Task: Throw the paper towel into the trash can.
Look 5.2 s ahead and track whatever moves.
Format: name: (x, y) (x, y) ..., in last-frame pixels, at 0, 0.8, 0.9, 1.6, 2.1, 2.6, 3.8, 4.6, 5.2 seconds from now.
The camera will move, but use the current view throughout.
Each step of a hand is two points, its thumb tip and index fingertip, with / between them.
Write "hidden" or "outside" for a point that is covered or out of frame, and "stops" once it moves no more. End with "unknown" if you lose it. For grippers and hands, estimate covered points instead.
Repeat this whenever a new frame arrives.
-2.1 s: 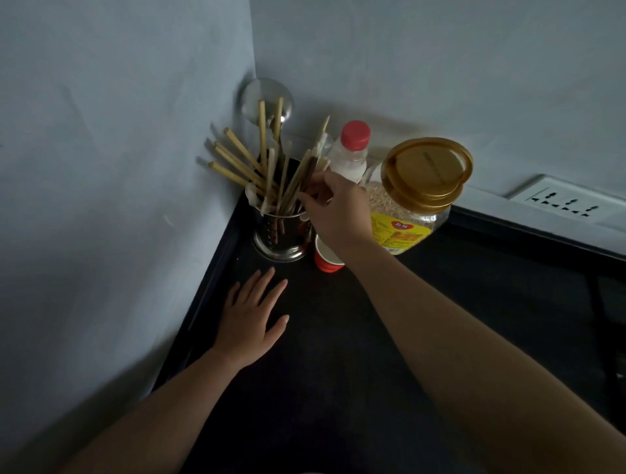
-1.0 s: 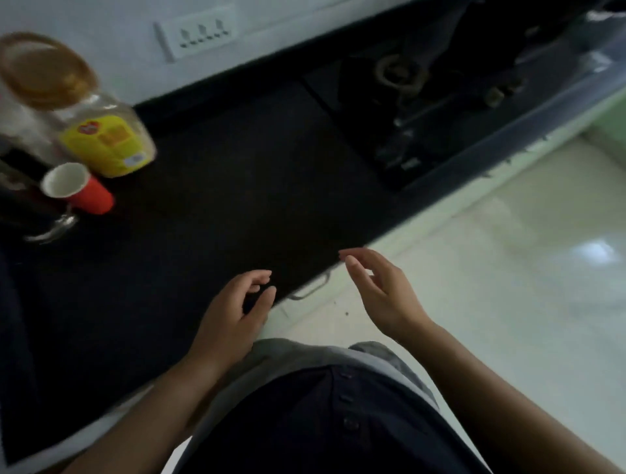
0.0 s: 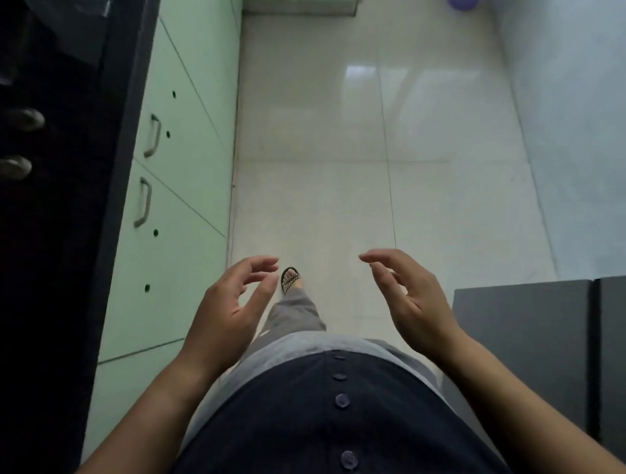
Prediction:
left hand: (272, 278)/(281, 261) outside outside outside outside outside outside outside outside
right hand: (377, 263)/(358, 258) outside outside outside outside outside outside outside outside

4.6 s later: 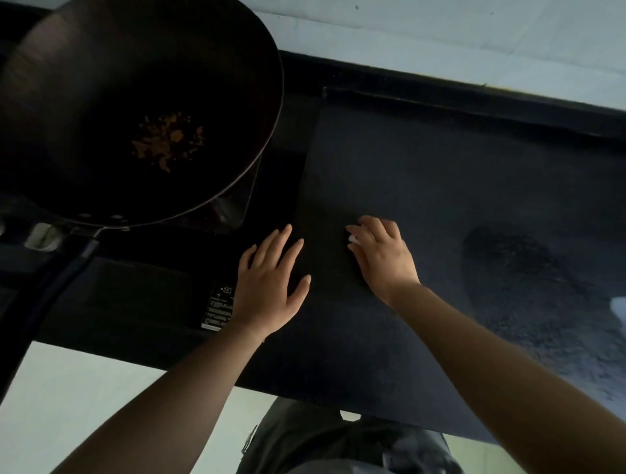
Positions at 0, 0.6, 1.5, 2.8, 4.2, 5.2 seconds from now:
crumpled white paper towel scraps: (353, 238) (382, 282) outside hidden outside outside
left hand: (307, 274)/(297, 240) (317, 284)/(305, 245) outside unknown
right hand: (350, 245)/(350, 229) (366, 277)/(368, 282) outside unknown

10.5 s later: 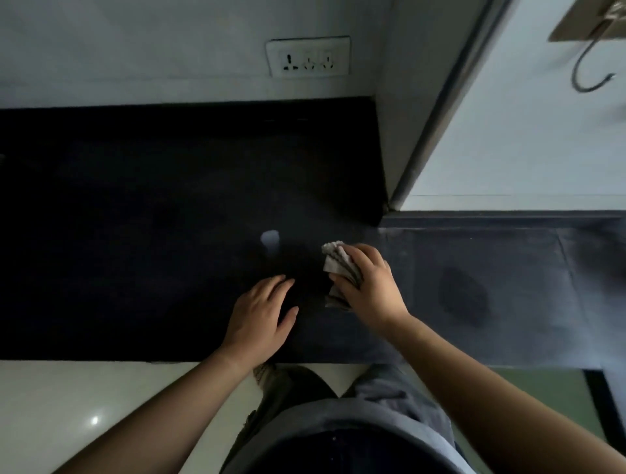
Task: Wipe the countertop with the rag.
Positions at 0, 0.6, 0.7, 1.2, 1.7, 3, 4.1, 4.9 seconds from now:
gray cloth rag: (339, 268) (298, 259) (300, 251) (309, 215) (300, 211) (259, 213) (268, 231) (195, 232)
left hand: (297, 307)/(292, 282) (207, 257)/(209, 236) (214, 251)/(217, 231) (216, 252)/(221, 230) (219, 252)/(218, 231) (208, 290)/(207, 267) (209, 290)/(208, 267) (148, 290)/(156, 266)
right hand: (332, 275)/(339, 246) (281, 266)/(296, 257) (287, 257)/(300, 249) (297, 218)/(310, 209) (291, 216)/(304, 205) (252, 223)/(261, 211) (256, 240)/(268, 230) (182, 243)/(196, 231)

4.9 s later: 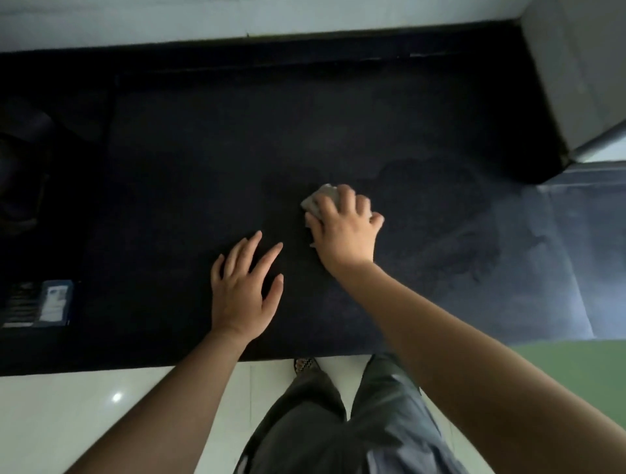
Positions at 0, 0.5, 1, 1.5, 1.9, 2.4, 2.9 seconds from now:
gray cloth rag: (323, 201) (350, 219) (436, 255) (419, 280) (430, 312) outside outside
left hand: (280, 275)/(278, 246) (279, 276)/(278, 247) (304, 312)/(303, 279) (300, 319)/(301, 282) (324, 329)/(318, 292) (552, 336)/(517, 299) outside/(619, 271)
right hand: (311, 215)/(321, 200) (338, 231)/(350, 216) (425, 262)/(438, 250) (403, 294)/(414, 275) (410, 328)/(426, 305) outside outside

